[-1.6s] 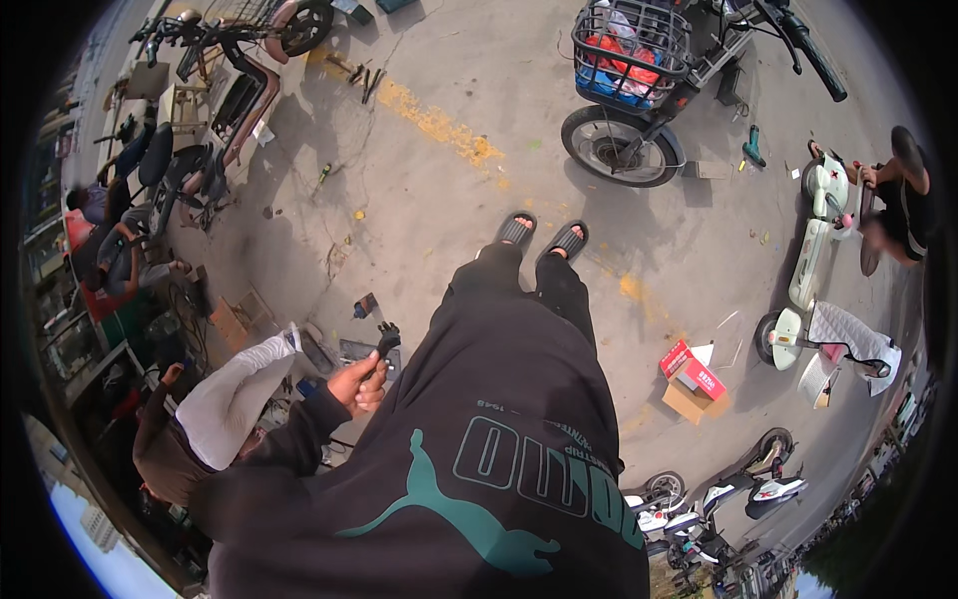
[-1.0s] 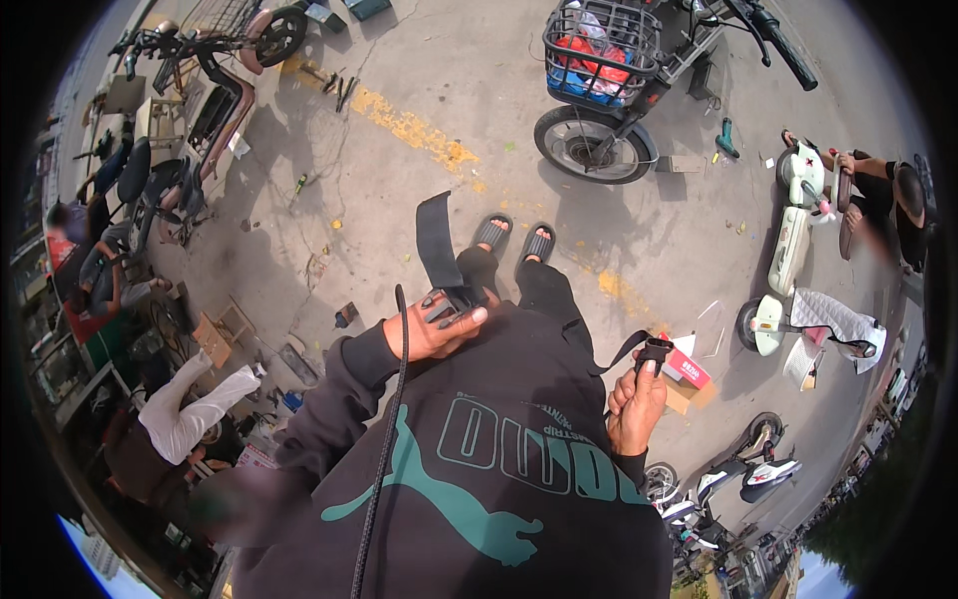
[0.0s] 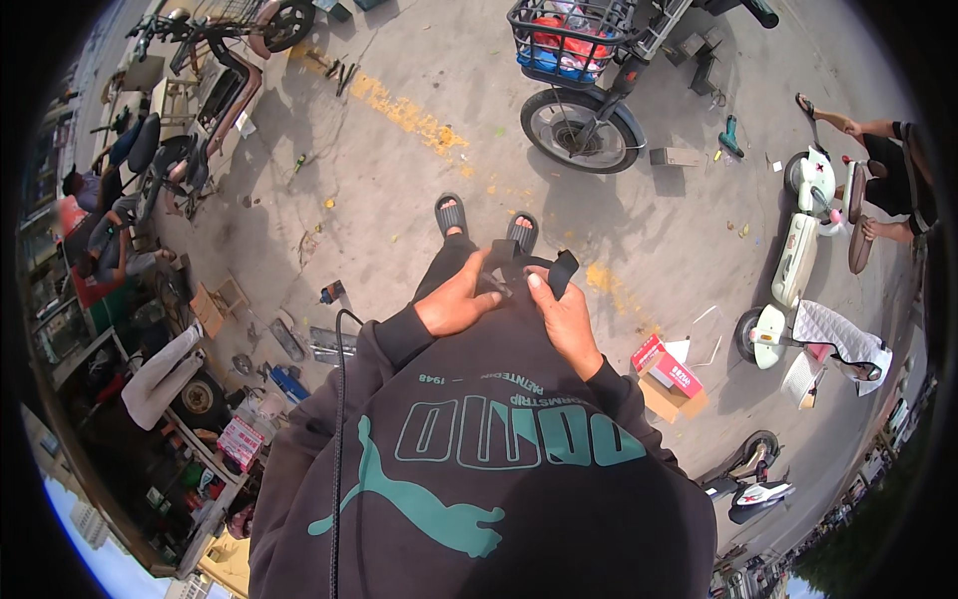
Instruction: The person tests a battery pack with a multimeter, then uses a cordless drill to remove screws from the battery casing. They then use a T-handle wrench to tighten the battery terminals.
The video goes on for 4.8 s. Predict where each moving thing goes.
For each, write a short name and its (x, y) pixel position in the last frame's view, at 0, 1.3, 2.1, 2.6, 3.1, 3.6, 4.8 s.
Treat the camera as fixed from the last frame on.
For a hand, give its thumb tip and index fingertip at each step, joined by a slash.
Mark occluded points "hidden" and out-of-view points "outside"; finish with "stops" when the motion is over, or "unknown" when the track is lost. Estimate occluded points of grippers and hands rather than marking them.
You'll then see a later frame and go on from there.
left hand: (495, 293)/(492, 246) (516, 305)/(520, 280) (425, 320)/(445, 329) (441, 330)/(445, 315) (434, 312)/(436, 308) (457, 308)/(463, 295) (370, 121)/(366, 115)
right hand: (532, 279)/(528, 276) (529, 293)/(529, 294) (608, 382)/(580, 372) (601, 373)/(590, 367) (575, 377)/(576, 381) (570, 369)/(580, 357) (290, 457)/(243, 423)

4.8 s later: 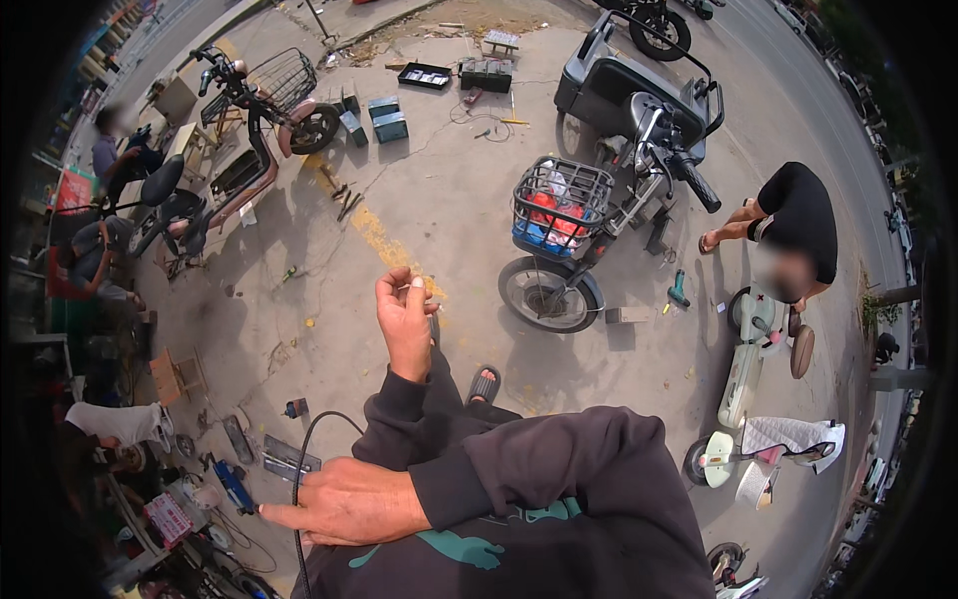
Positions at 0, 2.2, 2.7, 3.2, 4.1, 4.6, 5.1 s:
grey lead-acid battery: (626, 314) (626, 314) (626, 314) (626, 314) (634, 277) (638, 237) (638, 237)
right hand: (319, 541)/(276, 504) (798, 345)/(797, 345) (690, 361)/(689, 361) (653, 334)/(653, 310) (628, 291)/(638, 290) (632, 300)/(638, 293) (667, 306)/(670, 285)

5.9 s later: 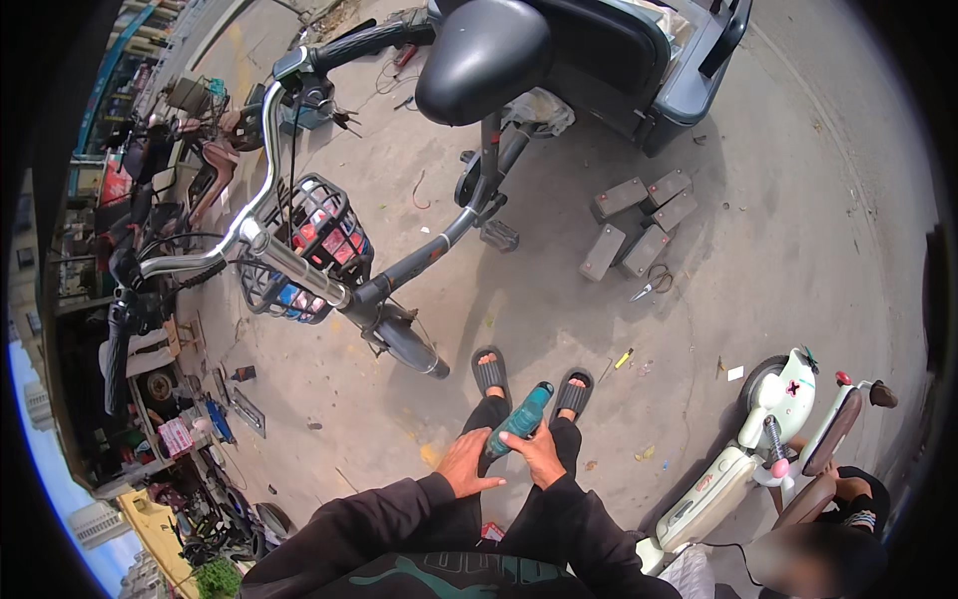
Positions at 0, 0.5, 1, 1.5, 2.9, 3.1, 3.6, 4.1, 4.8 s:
teal cordless drill: (521, 418) outside (213, 541) (136, 487) (146, 189) (159, 160) (239, 70) (312, 67) (437, 72)
left hand: (500, 473)/(483, 428) outside/(364, 571) (310, 571)/(293, 551) (211, 504)/(216, 490) (203, 207)/(208, 210) (208, 188)/(212, 190) (226, 135)/(229, 138) (294, 42)/(297, 47) (395, 57)/(398, 57)
right hand: (507, 431)/(521, 410) outside/(369, 568) (268, 519)/(274, 519) (175, 480)/(183, 475) (183, 221)/(191, 208) (195, 195)/(204, 182) (269, 109)/(281, 106) (322, 121)/(332, 129) (451, 113)/(466, 108)

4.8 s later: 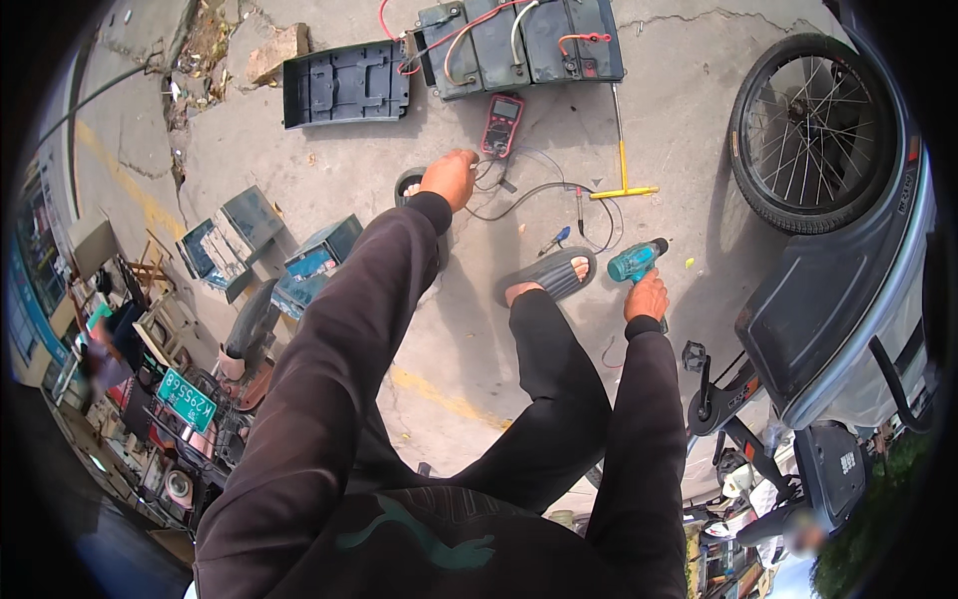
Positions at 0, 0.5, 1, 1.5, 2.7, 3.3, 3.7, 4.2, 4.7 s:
teal cordless drill: (636, 262) (646, 226) (633, 246) stops
red-tipped test probe with blue lead: (579, 210) (579, 210) (574, 206) hidden (668, 182) (517, 111) (529, 162) (553, 159) (564, 139)
black test probe with blue tape: (555, 240) (555, 240) (555, 240) (544, 243) (594, 193) (485, 138) (525, 178) (538, 174) (533, 154)
left hand: (473, 172)/(474, 163) (488, 137)/(483, 129) (500, 130)/(490, 120) (492, 124)/(485, 117) (507, 130)/(506, 119) (482, 129)/(495, 116) (452, 143)/(461, 135) (493, 141)/(499, 131) (496, 146)/(502, 136)
right hand: (638, 287)/(656, 270) (643, 253)/(647, 257) (575, 225)/(585, 218) (556, 237)/(558, 233) (635, 219)/(628, 200) (488, 143)/(492, 141) (540, 184)/(542, 182) (553, 186)/(557, 181) (548, 163)/(552, 163)

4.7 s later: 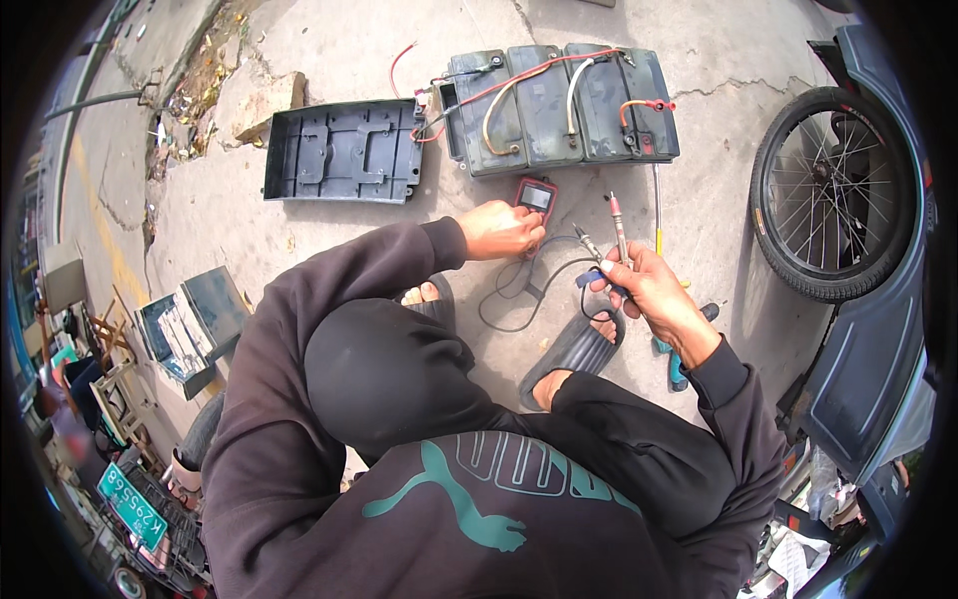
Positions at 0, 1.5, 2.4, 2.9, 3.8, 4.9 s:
red-tipped test probe with blue lead: (618, 232) (583, 188) (590, 199) (591, 197) (583, 177) (554, 146)
black test probe with blue tape: (593, 250) (444, 43) (460, 36) (466, 39) stops
left hand: (524, 242)/(533, 229) (473, 48)/(470, 45) (484, 44)/(477, 41) (488, 45)/(480, 41) (482, 41)/(481, 45) (481, 41)/(486, 46)
right hand: (605, 262)/(607, 262) (567, 210)/(570, 177) (581, 202)/(575, 188) (589, 189)/(578, 187) (588, 171)/(578, 169) (563, 141)/(555, 141)

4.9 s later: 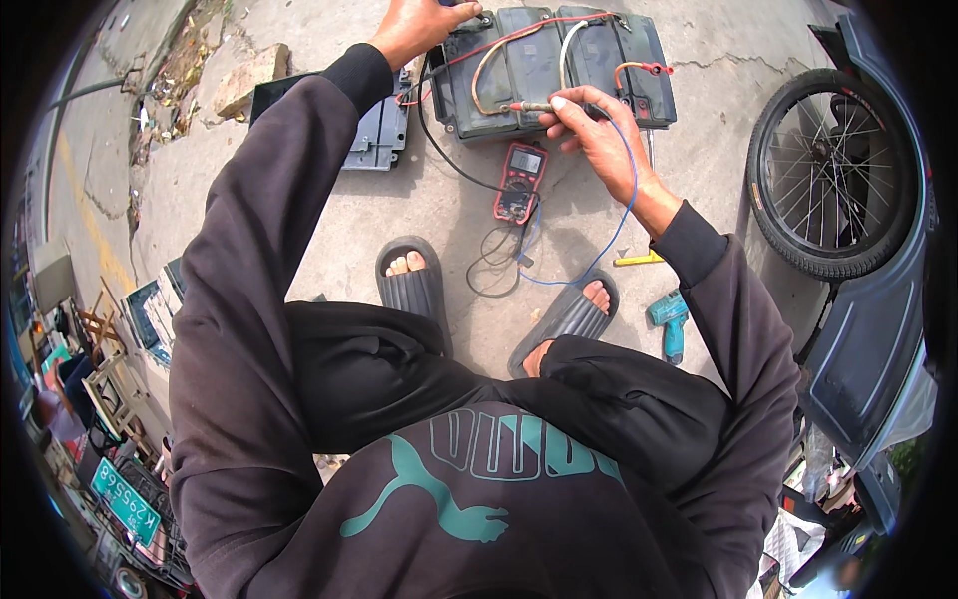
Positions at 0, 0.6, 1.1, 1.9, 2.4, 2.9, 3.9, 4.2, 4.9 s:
red-tipped test probe with blue lead: (548, 108) (539, 94) (537, 97) (599, 99) (641, 128) (637, 128) (611, 113) stops
black test probe with blue tape: (461, 7) (459, 7) outside outside outside outside outside outside outside
left hand: (473, 4)/(478, 9) outside/(480, 7) (478, 4)/(474, 9) outside (539, 5)/outside (535, 0)/outside (506, 4)/outside (494, 3)/(526, 0) (506, 2)/(520, 6)
right hand: (557, 102)/(549, 103) (537, 90)/(545, 88) (540, 97)/(544, 92) (604, 100)/(598, 97) (651, 130)/(641, 125) (642, 127)/(633, 124) (619, 108)/(609, 109) (613, 108)/(604, 107) (606, 107)/(601, 107)

